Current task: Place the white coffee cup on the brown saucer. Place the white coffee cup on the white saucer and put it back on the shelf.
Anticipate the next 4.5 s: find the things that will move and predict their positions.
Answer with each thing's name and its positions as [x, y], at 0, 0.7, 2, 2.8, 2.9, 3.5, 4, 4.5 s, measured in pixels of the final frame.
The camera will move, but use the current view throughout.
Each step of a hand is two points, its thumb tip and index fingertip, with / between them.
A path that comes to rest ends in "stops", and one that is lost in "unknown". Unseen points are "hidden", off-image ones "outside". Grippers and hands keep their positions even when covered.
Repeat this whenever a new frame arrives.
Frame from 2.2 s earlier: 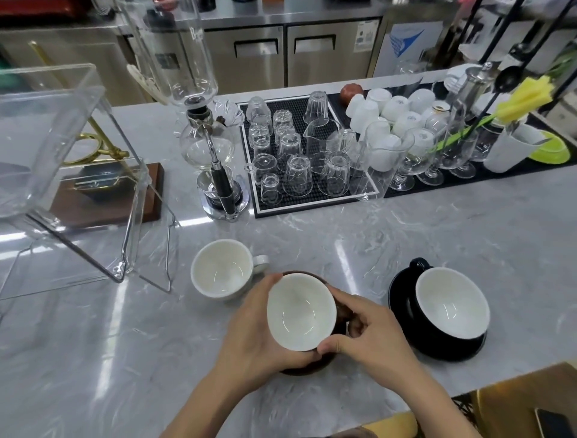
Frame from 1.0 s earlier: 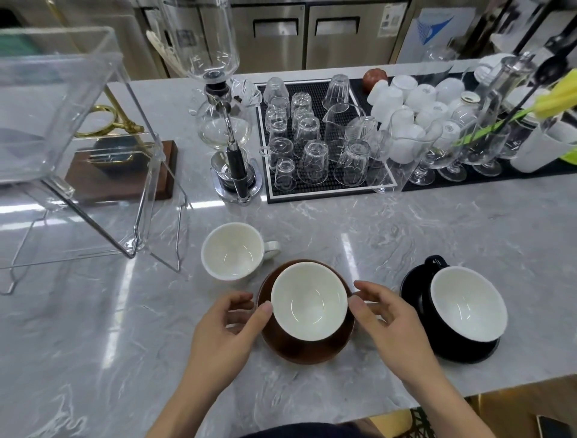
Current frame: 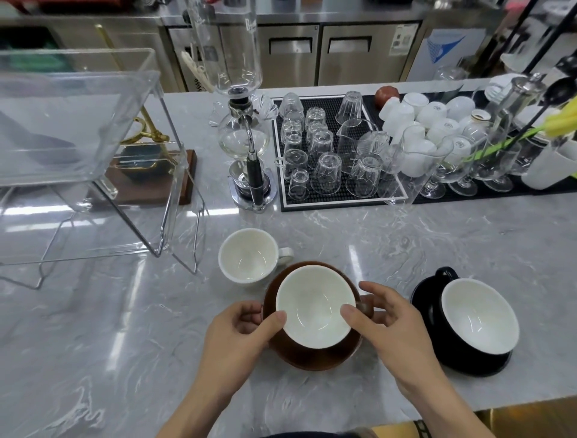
brown coffee cup with white inside: [316, 307] [193, 337] [169, 342] [163, 341] stops
brown saucer: [313, 318] [191, 351] [167, 356] [179, 354] stops
left hand: [280, 318]/[268, 309] [147, 359]/[154, 342] [134, 352]/[130, 345] [171, 331]/[151, 303] [185, 325]/[167, 292] [242, 293]/[221, 243] [259, 282]/[238, 233] [272, 278]/[237, 226]
right hand: [347, 313]/[356, 282] [219, 341]/[235, 310] [186, 345]/[212, 317] [240, 321]/[250, 295] [258, 315]/[264, 291] [293, 266]/[292, 253] [286, 253]/[284, 243] [290, 251]/[280, 249]

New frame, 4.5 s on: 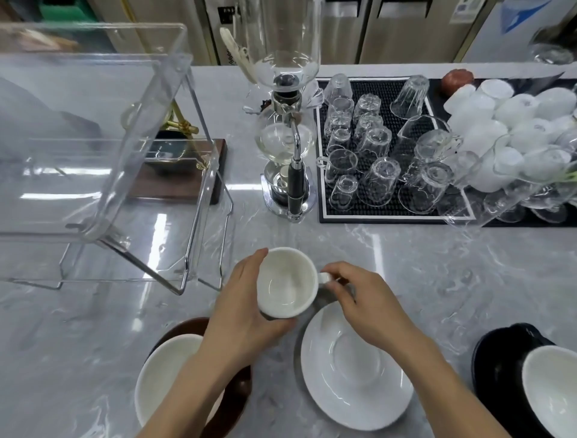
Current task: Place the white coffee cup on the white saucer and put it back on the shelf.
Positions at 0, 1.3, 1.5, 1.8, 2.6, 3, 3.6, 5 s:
white coffee cup: [286, 283] [363, 363] [365, 366] [368, 364] [367, 364] [367, 364] [363, 358] outside
white saucer: [356, 365] [356, 365] [356, 365] [356, 365] [356, 365] [356, 365] [358, 367] outside
left hand: [310, 321]/[270, 246] [385, 432]/[346, 322] [391, 437]/[351, 329] [387, 428]/[353, 334] [353, 396]/[305, 334] [350, 386]/[300, 342] [341, 378]/[311, 375] outside
right hand: [329, 280]/[318, 276] [417, 356]/[404, 356] [417, 357]/[405, 357] [416, 355]/[402, 351] [411, 360]/[416, 319] [399, 358]/[403, 328] [392, 357]/[394, 349] outside

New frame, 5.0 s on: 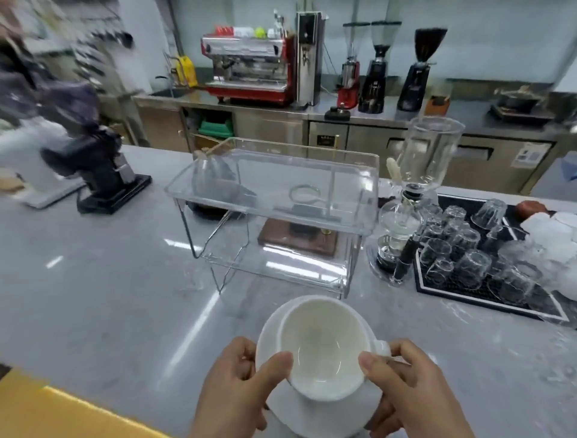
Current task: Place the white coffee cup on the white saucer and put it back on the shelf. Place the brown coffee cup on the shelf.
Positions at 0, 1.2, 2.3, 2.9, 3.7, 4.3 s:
brown saucer: [344, 391] [344, 391] [344, 391] [344, 391] [344, 391] [315, 388]
white coffee cup: [325, 349] [274, 215] [278, 214] stops
white saucer: [319, 370] [272, 232] stops
left hand: [286, 369]/[261, 367] [249, 201]/[250, 222] [248, 203]/[239, 216] [255, 295]/[253, 292] [292, 366]/[278, 358] [297, 371]/[276, 384]
right hand: [357, 367]/[365, 363] [294, 213]/[292, 223] [293, 215]/[295, 218] [296, 302]/[292, 286] [349, 368]/[354, 366] [346, 372]/[349, 387]

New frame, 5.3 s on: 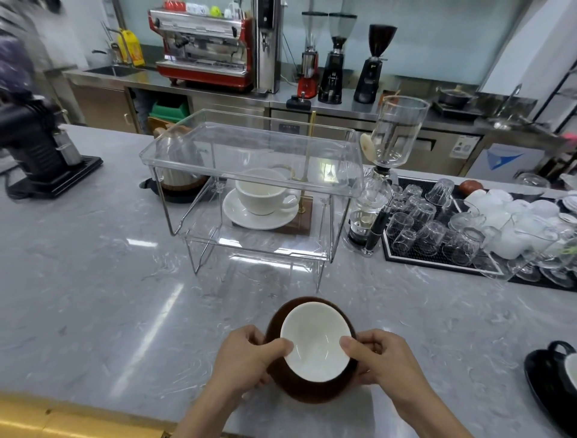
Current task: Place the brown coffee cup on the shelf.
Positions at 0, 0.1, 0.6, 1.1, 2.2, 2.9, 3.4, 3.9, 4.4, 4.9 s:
brown coffee cup with white inside: [316, 342] [316, 338] [307, 287] [266, 127] [240, 109] [237, 115] [231, 112] [230, 115] [230, 114] [227, 112]
brown saucer: [311, 351] [311, 345] [301, 279] [258, 117] [240, 131] [237, 135] [232, 133] stops
left hand: [291, 349]/[264, 349] [290, 345]/[262, 344] [270, 302]/[244, 293] [218, 140]/[195, 147] [206, 99]/[193, 124] [205, 107]/[192, 129] [200, 107]/[186, 124] [201, 108]/[183, 126] [200, 106]/[181, 124] [208, 81]/[192, 110]
right hand: [340, 342]/[346, 345] [342, 338]/[348, 338] [345, 295]/[348, 270] [313, 121]/[321, 110] [258, 99]/[273, 122] [254, 102]/[267, 123] [251, 100]/[264, 121] [251, 99]/[263, 120] [251, 99]/[265, 117] [286, 79]/[300, 107]

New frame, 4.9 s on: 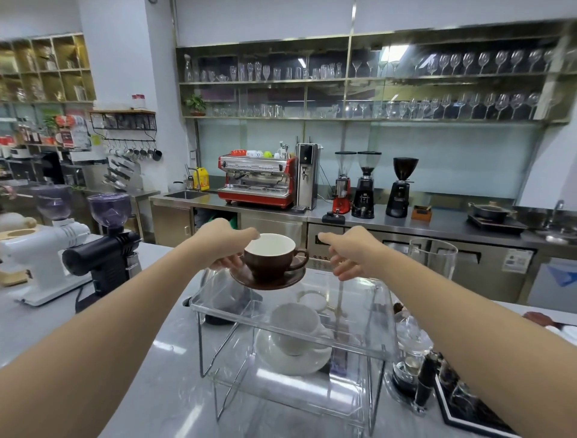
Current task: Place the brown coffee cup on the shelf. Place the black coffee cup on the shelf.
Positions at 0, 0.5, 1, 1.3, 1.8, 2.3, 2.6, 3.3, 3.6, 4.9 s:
black saucer: hidden hidden outside outside outside outside outside outside outside [564, 408]
left hand: [254, 236]/[239, 257] [363, 232]/[358, 273] outside/[571, 392] outside outside outside outside outside outside [535, 435]/[468, 393]
right hand: [318, 234]/[331, 252] [409, 250]/[409, 274] outside outside outside outside outside outside outside outside

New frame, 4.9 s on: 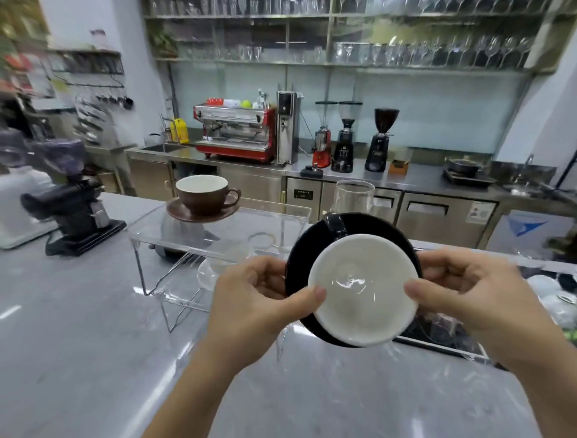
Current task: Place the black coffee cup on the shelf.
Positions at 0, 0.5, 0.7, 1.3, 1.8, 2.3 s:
black coffee cup with white inside: [362, 289] [269, 195] [253, 187] [253, 206] [256, 213] [255, 217]
black saucer: [352, 279] [266, 197] [251, 198] [253, 227] [255, 233] [255, 234]
left hand: [322, 293]/[303, 277] [232, 203]/[223, 199] [224, 189]/[215, 201] [228, 201]/[215, 218] [230, 205]/[218, 229] [230, 202]/[214, 231]
right hand: [411, 291]/[399, 259] [306, 190]/[307, 180] [281, 181]/[287, 187] [273, 196]/[288, 213] [277, 206]/[292, 221] [277, 206]/[288, 213]

